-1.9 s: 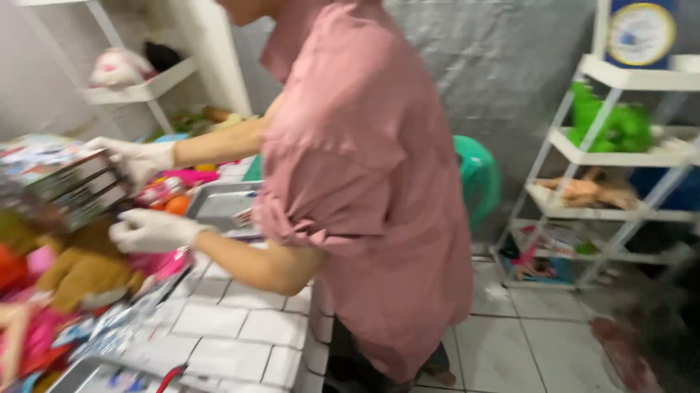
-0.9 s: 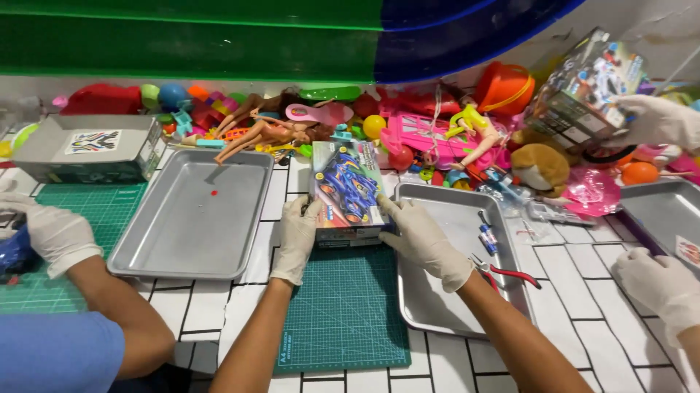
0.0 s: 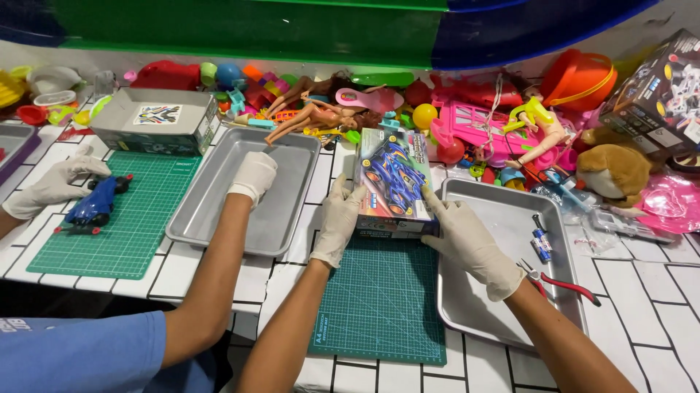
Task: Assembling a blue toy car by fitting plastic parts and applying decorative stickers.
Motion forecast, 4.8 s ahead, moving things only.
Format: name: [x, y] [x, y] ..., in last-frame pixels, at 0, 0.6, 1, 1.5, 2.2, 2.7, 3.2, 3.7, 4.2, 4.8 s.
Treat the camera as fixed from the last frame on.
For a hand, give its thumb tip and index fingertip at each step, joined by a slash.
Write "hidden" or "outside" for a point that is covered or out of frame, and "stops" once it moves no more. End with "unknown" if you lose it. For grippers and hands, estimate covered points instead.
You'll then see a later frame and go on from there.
box lid with blue car picture: [393, 178] [392, 176] [393, 175] [394, 179] [395, 178] [391, 175] [393, 169] [400, 169] [402, 169] [402, 155]
left hand: [368, 184]/[351, 177] [364, 182]/[355, 170] [367, 182]/[357, 166] [365, 188]/[358, 170] [366, 184]/[356, 171] [365, 184]/[359, 171] [362, 182]/[355, 166] [361, 183]/[355, 167] [370, 185]/[368, 157] [388, 209]/[361, 162]
right hand: [426, 240]/[427, 187] [426, 237]/[424, 190] [426, 240]/[423, 196] [425, 241]/[420, 199] [425, 239]/[422, 198] [420, 234]/[420, 190] [425, 232]/[424, 194] [428, 228]/[428, 196] [432, 228]/[429, 195] [438, 207]/[431, 173]

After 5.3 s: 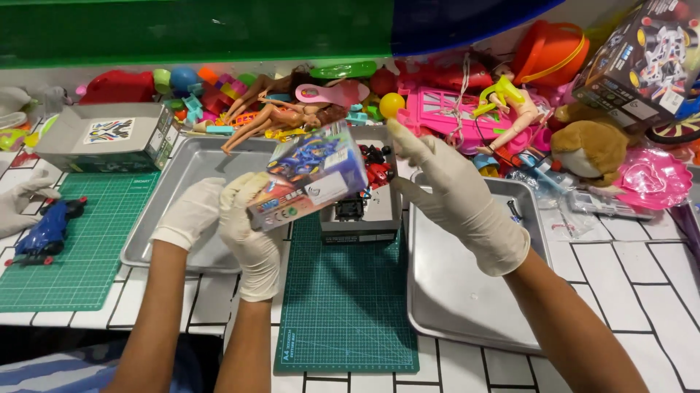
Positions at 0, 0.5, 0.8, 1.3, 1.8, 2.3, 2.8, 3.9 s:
box lid with blue car picture: [307, 175] [240, 167] [242, 172] [347, 217] [339, 226] [339, 232] [338, 239] [469, 248]
gray cardboard box base with parts: [363, 183] [365, 177] [433, 175] [415, 208] [337, 221] [337, 225] [336, 233] [470, 252]
left hand: [281, 193]/[260, 177] [144, 177]/[139, 165] [152, 138]/[156, 140] [302, 146]/[299, 138] [266, 165]/[290, 163] [267, 169]/[275, 167] [269, 176]/[275, 176] [446, 277]/[442, 248]
right hand: [395, 189]/[388, 138] [405, 229]/[409, 219] [478, 245]/[475, 235] [488, 276]/[483, 262] [404, 277]/[394, 266] [405, 275]/[374, 253] [398, 280]/[384, 271] [514, 291]/[513, 250]

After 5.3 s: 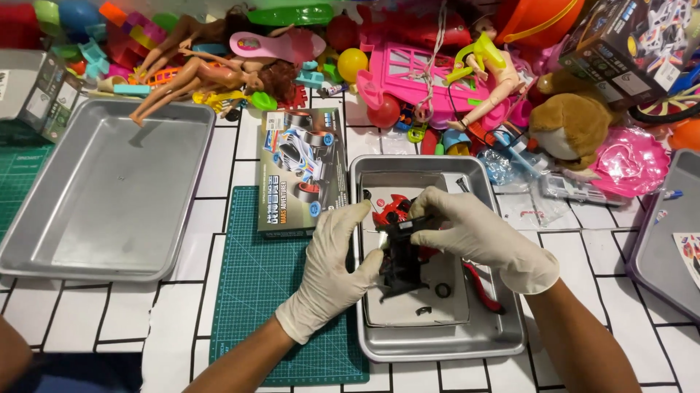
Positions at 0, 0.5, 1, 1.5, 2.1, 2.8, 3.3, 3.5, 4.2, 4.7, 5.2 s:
black toy car chassis: [401, 253] [372, 251] [359, 242] [355, 240] [354, 241] [358, 243] [363, 244] [361, 244] [349, 207] [401, 254] [378, 271]
small silver motor with blue end: hidden hidden hidden hidden hidden hidden [413, 212] [416, 219] [421, 207] [438, 197] [428, 216]
left hand: [381, 252]/[371, 204] [380, 255]/[379, 240] [371, 241]/[369, 216] [371, 240]/[369, 217] [372, 238]/[370, 223] [370, 246]/[371, 228] [353, 249]/[358, 222] [355, 247]/[359, 216] [356, 240]/[346, 207] [370, 256]/[395, 240] [382, 267]/[387, 232]
right hand: [411, 240]/[415, 219] [397, 229]/[395, 201] [402, 229]/[391, 213] [406, 242]/[398, 228] [405, 249]/[398, 231] [396, 242]/[387, 226] [415, 227]/[410, 197] [415, 228]/[404, 206] [424, 214]/[423, 202] [439, 203]/[436, 190] [430, 227]/[426, 207]

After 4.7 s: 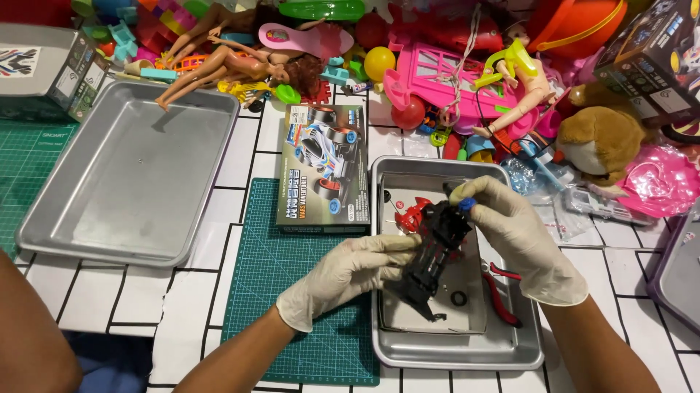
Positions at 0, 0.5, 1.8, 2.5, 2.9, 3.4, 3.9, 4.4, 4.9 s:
black toy car chassis: [431, 258] [406, 273] [400, 238] [404, 252] [407, 250] [407, 249] [408, 251] [349, 213] [335, 204]
small silver motor with blue end: [463, 202] [454, 220] [441, 214] [412, 218] [410, 223] [414, 224] [410, 224] [432, 206] [431, 292]
left hand: [391, 257]/[417, 242] [403, 269]/[409, 234] [393, 227]/[380, 189] [411, 233]/[409, 207] [406, 233]/[409, 207] [411, 235]/[413, 212] [409, 228]/[406, 217] [347, 203]/[346, 170] [332, 197]/[327, 162]
right hand: [464, 208]/[460, 194] [456, 232]/[452, 211] [441, 227]/[440, 199] [413, 228]/[412, 209] [412, 235]/[415, 211] [410, 234]/[414, 209] [412, 227]/[414, 205] [430, 214]/[432, 195] [425, 256]/[418, 246]

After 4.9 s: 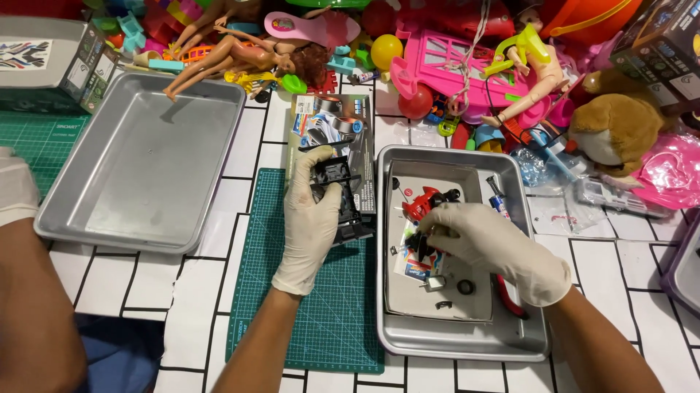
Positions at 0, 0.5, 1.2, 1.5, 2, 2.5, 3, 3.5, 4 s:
black toy car chassis: [338, 193] [360, 202] [353, 201] [354, 200] [356, 203] [355, 203] [391, 231] [393, 235] [386, 233]
left hand: [335, 186]/[330, 151] [363, 197]/[358, 160] [358, 192]/[360, 160] [357, 191]/[357, 156] [360, 192]/[358, 159] [360, 191]/[360, 159] [394, 219]/[400, 195] [405, 219]/[406, 213] [392, 208]/[392, 213]
right hand: [429, 245]/[422, 236] [429, 232]/[437, 222] [429, 226]/[432, 212] [431, 220]/[431, 211] [434, 221]/[435, 215] [442, 218]/[433, 210] [442, 209]/[441, 206] [419, 218]/[402, 173] [413, 219]/[403, 195]

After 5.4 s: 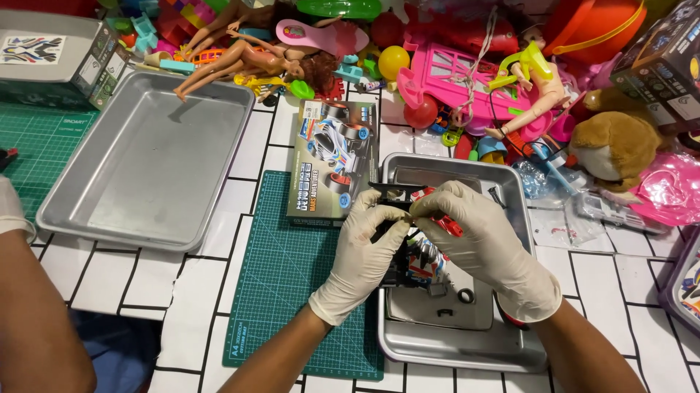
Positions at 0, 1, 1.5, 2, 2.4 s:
left hand: [407, 221]/[406, 220] [393, 228]/[407, 198] [397, 231]/[405, 198] [398, 228]/[381, 181] [398, 225]/[395, 191]

